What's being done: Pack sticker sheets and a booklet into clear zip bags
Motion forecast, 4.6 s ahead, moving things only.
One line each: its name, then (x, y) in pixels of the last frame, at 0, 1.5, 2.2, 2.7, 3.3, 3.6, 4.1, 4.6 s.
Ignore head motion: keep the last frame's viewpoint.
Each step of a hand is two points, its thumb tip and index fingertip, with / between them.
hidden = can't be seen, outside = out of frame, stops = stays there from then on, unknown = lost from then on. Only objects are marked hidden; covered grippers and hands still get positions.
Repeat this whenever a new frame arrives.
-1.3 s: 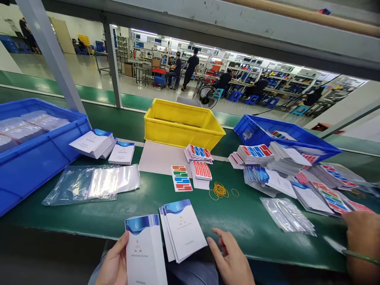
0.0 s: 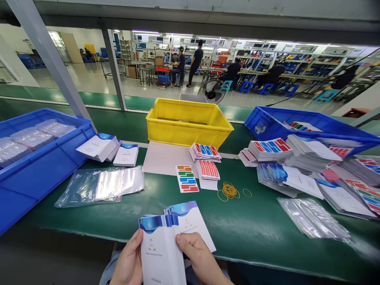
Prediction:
stack of white and blue booklets: (160, 250) (156, 251) (158, 251) (155, 249) (146, 244) (147, 250) (144, 247) (145, 251)
left hand: (148, 230)/(151, 228) (144, 230)/(145, 229) (142, 230)/(145, 229) (141, 229)/(145, 228) (134, 229)/(136, 225) (135, 230)/(137, 226) (133, 231)/(136, 224) (137, 233)/(139, 227)
right hand: (177, 233)/(177, 260) (171, 244)/(165, 251) (169, 235)/(173, 257) (163, 245)/(158, 241) (208, 228)/(199, 213) (206, 232)/(197, 217) (213, 250)/(198, 241) (207, 238)/(198, 228)

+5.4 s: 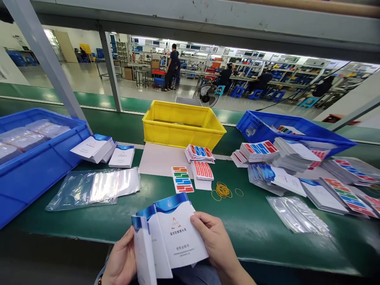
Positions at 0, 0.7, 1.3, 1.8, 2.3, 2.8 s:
stack of white and blue booklets: (145, 250) (151, 249) (145, 252) (153, 251) (154, 249) (149, 248)
right hand: (189, 217)/(183, 224) (164, 256)/(159, 254) (199, 224)/(195, 215) (162, 244)/(161, 264) (167, 233)/(170, 260) (191, 220)/(190, 206)

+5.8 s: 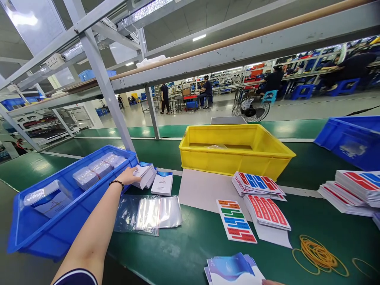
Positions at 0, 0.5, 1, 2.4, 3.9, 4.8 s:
stack of white and blue booklets: (141, 171) (141, 174) (173, 222) outside outside outside
left hand: (139, 175)/(138, 170) (140, 186)/(137, 172) (156, 234)/(168, 213) outside outside/(181, 277) outside/(192, 273)

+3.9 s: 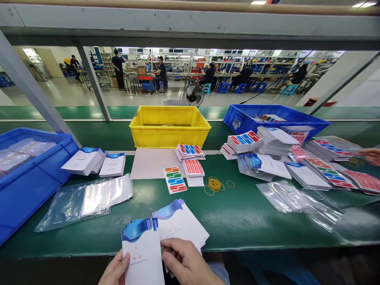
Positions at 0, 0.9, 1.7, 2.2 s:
stack of white and blue booklets: (143, 253) (153, 249) (149, 249) (150, 252)
left hand: (135, 249)/(133, 238) (142, 244)/(142, 230) (137, 242)/(138, 234) (137, 242)/(135, 243)
right hand: (163, 255)/(156, 256) (168, 235)/(169, 258) (165, 240)/(156, 249) (157, 238)/(170, 254)

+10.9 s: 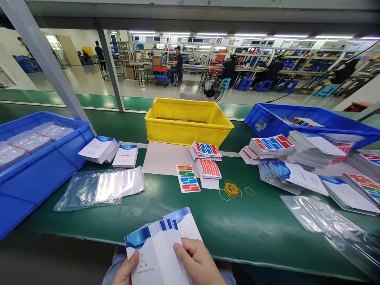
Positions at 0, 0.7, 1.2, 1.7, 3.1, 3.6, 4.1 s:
loose pile of white and blue booklets: (185, 226) (183, 236) (186, 226) stops
right hand: (173, 241)/(182, 262) (187, 230)/(180, 223) (173, 246)/(185, 267) (178, 236)/(183, 263) (174, 243)/(175, 266) (171, 242)/(178, 263) (178, 235)/(181, 255)

